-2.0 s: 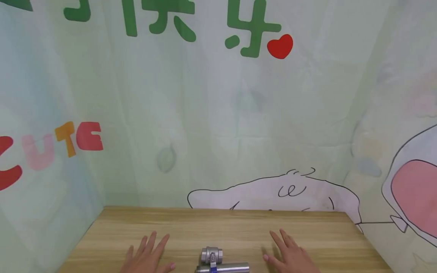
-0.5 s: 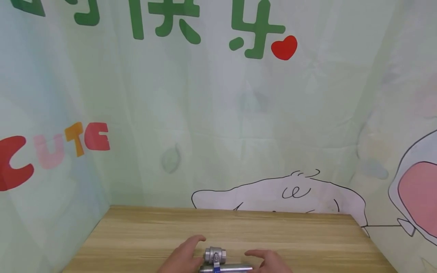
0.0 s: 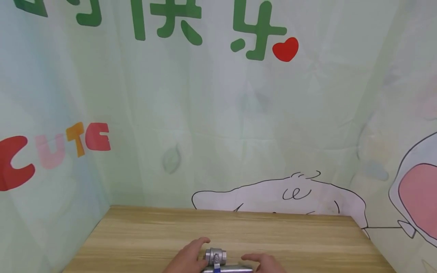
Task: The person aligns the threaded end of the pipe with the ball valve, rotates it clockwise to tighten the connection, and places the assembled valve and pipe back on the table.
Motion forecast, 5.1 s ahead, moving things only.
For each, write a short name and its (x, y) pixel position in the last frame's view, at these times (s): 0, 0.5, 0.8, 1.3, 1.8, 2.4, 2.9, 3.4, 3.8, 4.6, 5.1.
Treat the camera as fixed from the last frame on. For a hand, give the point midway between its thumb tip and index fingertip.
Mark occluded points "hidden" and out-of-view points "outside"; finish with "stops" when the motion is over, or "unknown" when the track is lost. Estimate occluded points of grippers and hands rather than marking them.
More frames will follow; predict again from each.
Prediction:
steel ball valve with blue handle: (216, 258) (216, 258) (216, 258) (216, 258) (217, 258) (215, 256) (212, 253) (208, 248) (206, 243) (202, 240) (202, 244)
threaded steel pipe: (228, 269) (228, 269) (230, 268) (231, 268) (232, 268) (231, 266) (232, 263) (235, 255) (236, 248) (237, 239) (235, 243)
left hand: (203, 249) (205, 250) (206, 251) (207, 253) (208, 255) (206, 254) (205, 251) (199, 243) (196, 238) (193, 233) (191, 238)
right hand: (232, 267) (231, 269) (230, 270) (230, 272) (231, 270) (230, 268) (231, 259) (238, 249) (242, 242) (241, 236) (238, 239)

